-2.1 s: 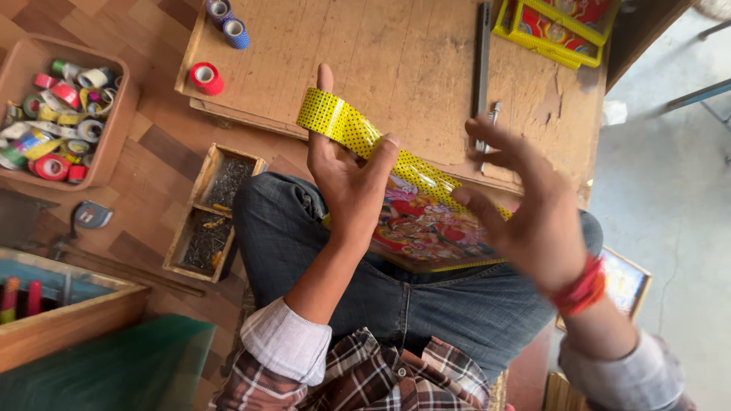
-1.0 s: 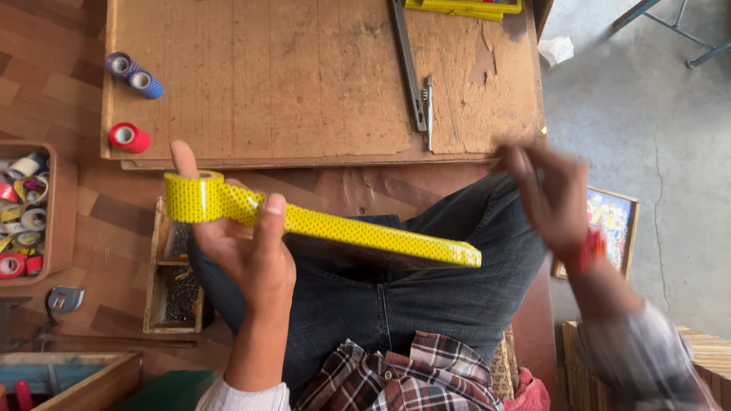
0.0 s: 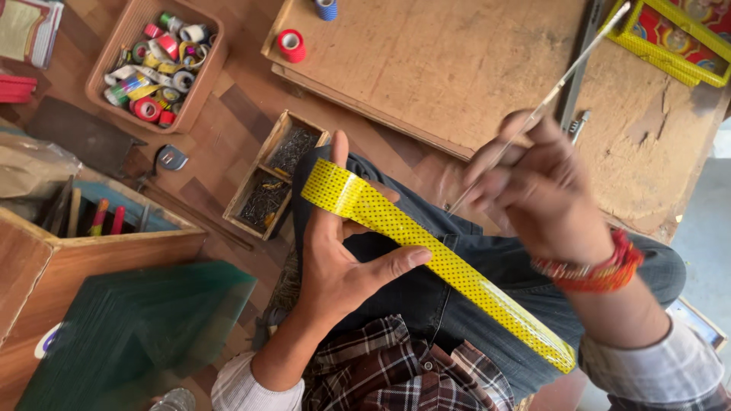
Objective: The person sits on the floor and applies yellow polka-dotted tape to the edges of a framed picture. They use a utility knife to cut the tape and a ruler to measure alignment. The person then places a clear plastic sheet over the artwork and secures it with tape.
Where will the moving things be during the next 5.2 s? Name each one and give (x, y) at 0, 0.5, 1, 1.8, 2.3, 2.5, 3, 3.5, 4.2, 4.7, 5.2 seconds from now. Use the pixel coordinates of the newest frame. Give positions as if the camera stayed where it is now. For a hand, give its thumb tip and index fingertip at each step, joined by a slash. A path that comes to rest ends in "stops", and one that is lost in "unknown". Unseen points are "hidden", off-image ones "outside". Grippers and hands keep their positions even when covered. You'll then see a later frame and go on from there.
yellow polka-dot tape roll: (331, 187) (328, 189) (330, 193) (334, 182) (333, 182) (335, 184) (337, 189) (396, 131) (427, 130) (415, 119) (402, 108)
framed picture with yellow taped edges: (468, 280) (449, 291) (455, 286) (443, 287) (440, 288) (444, 288) (450, 281) (503, 221) (597, 291) (508, 257) (502, 227)
long thin cutting strip: (541, 105) (513, 111) (582, 84) (522, 87) (523, 95) (530, 92) hidden hidden hidden hidden hidden
left hand: (425, 251)/(339, 140) (421, 252)/(337, 138) (429, 252)/(338, 141) (428, 250)/(342, 130) (428, 252)/(342, 132) (428, 252)/(343, 134) (438, 234)/(342, 143) (463, 164)/(396, 87) (480, 162)/(457, 71) unknown
right hand: (502, 182)/(509, 138) (433, 211)/(452, 164) (483, 183)/(509, 136) (439, 202)/(462, 143) (434, 203)/(453, 143) (441, 197)/(462, 138) (518, 145)/(527, 97) (493, 256)/(522, 201) (492, 236)/(511, 196) (451, 193)/(446, 172) (468, 227)/(476, 191)

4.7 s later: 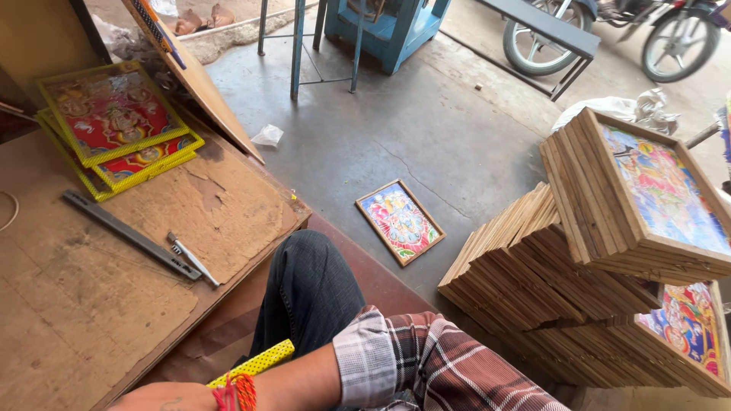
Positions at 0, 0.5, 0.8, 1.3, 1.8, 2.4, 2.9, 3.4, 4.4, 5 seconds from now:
framed picture with yellow taped edges: (246, 368) outside outside outside (10, 376) (102, 119) (111, 134) stops
wooden framed red and blue deity picture: (400, 221) (400, 221) (400, 221) (400, 221) (400, 221) (400, 221) (400, 221) (398, 220) (360, 171) outside
right hand: outside outside (249, 378)/(226, 356) outside/(207, 403) (178, 346)/(180, 329) (160, 124)/(172, 122) (285, 178)/(288, 170) (388, 261)/(396, 254) (371, 180)/(366, 174) (141, 360)/(121, 364)

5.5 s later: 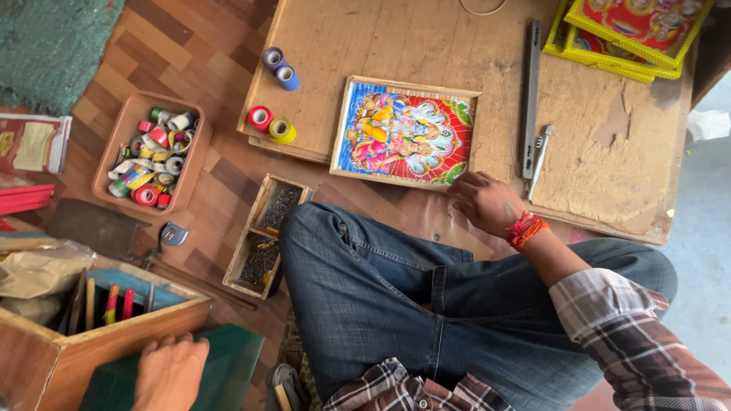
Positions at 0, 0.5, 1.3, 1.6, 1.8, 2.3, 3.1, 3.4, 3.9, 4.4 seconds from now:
clear glass sheet: hidden (67, 319) (552, 316) (519, 301) (536, 317) (542, 297) (488, 290) (502, 286) (492, 293) (545, 328)
left hand: (191, 362)/(195, 352) (65, 372)/(48, 356) (493, 262)/(503, 197) (453, 255)/(463, 205) (465, 271)/(479, 218) (421, 299)/(448, 217) (424, 245)/(436, 213) (407, 243)/(434, 215) (419, 245)/(421, 210) (468, 272)/(495, 241)
right hand: (454, 205)/(449, 192) (456, 208)/(455, 186) (573, 373)/(572, 351) outside/(486, 332) (461, 306)/(514, 197) (413, 347)/(466, 223) (543, 229)/(590, 192) (406, 322)/(450, 239) (530, 360)/(567, 284) outside/(560, 316)

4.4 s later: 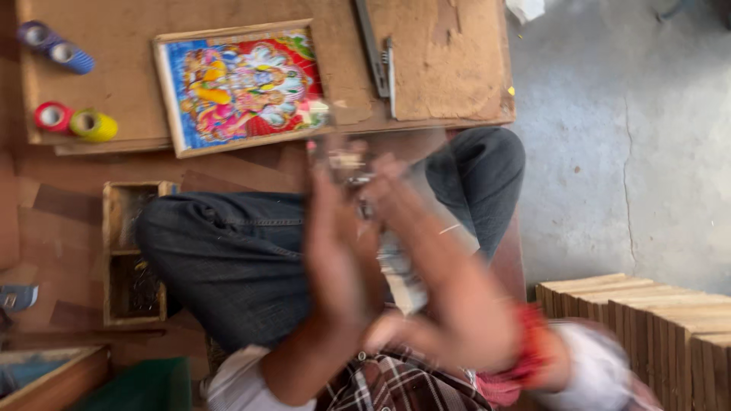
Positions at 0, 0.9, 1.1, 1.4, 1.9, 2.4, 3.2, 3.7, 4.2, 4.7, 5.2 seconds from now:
wooden framed red and blue deity picture: (242, 88) (242, 88) (242, 88) (238, 74) (236, 72) (233, 73) (243, 86) (253, 73) (261, 82) (250, 66) (262, 74)
clear glass sheet: (394, 217) (260, 119) (249, 89) (245, 78) (243, 76) (238, 77) (243, 87) (253, 75) (261, 84) (251, 68) (263, 74)
left hand: (318, 194)/(341, 155) (194, 159)/(178, 143) (181, 129)/(159, 110) (204, 146)/(168, 115) (203, 155)/(189, 143) (207, 155)/(184, 137) (188, 151)/(162, 135) (184, 146)/(157, 120) (196, 134)/(171, 106) (197, 120)/(162, 93) (196, 116)/(159, 99)
right hand: (376, 344)/(391, 198) (355, 112)/(351, 85) (342, 105)/(334, 76) (340, 108)/(328, 76) (340, 129)/(326, 113) (337, 129)/(329, 114) (340, 124)/(335, 92) (338, 57)/(327, 56) (353, 75)/(347, 64) (349, 70)/(344, 60) (369, 75)/(357, 57)

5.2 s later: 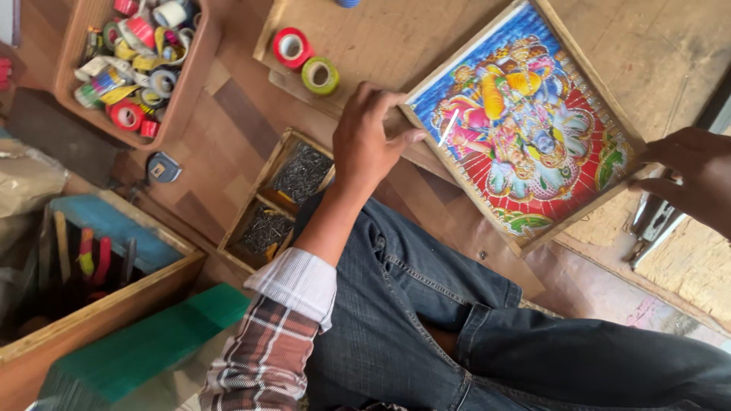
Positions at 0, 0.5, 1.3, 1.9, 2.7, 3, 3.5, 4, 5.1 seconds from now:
yellow polka-dot tape roll: (320, 75) (320, 75) (532, 305) (504, 294) (536, 297) (524, 296) (530, 295) (530, 287) (533, 278)
wooden framed red and blue deity picture: (523, 123) (529, 145) stops
clear glass sheet: (523, 123) (529, 145) stops
left hand: (421, 133)/(402, 96) (321, 110)/(315, 97) (536, 344)/(526, 303) (456, 231)/(449, 224) (391, 100)/(377, 108) (391, 98)/(377, 106) (390, 99)/(375, 109) (435, 130)/(396, 64) (441, 152)/(443, 106)
right hand: (632, 183)/(637, 154) (672, 206)/(685, 178) (532, 320)/(561, 318) (491, 315)/(511, 294) (519, 304)/(530, 269) (517, 307)/(520, 274) (522, 304)/(525, 264) (522, 307)/(521, 262) (529, 282)/(541, 252)

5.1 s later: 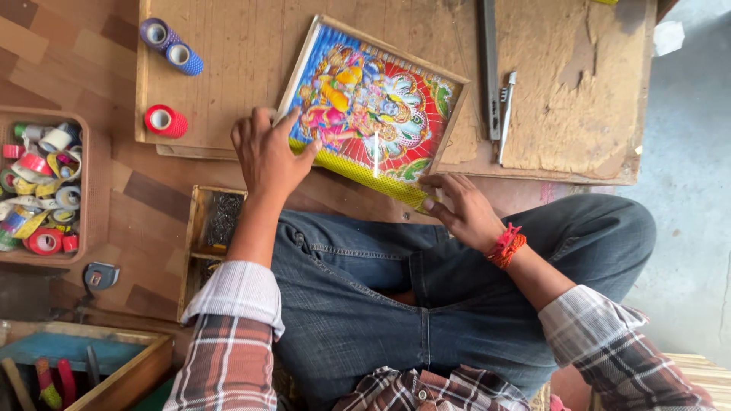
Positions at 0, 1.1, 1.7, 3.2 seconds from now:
wooden framed red and blue deity picture: (371, 108) (377, 119) (379, 120) (360, 126)
clear glass sheet: (371, 108) (377, 119) (379, 120) (360, 126)
left hand: (317, 144)/(298, 109) (319, 176)/(306, 138) (319, 176)/(305, 140) (281, 166)/(299, 149)
right hand: (424, 205)/(421, 179) (421, 195)/(418, 168) (423, 198)/(419, 170) (291, 163)/(272, 97)

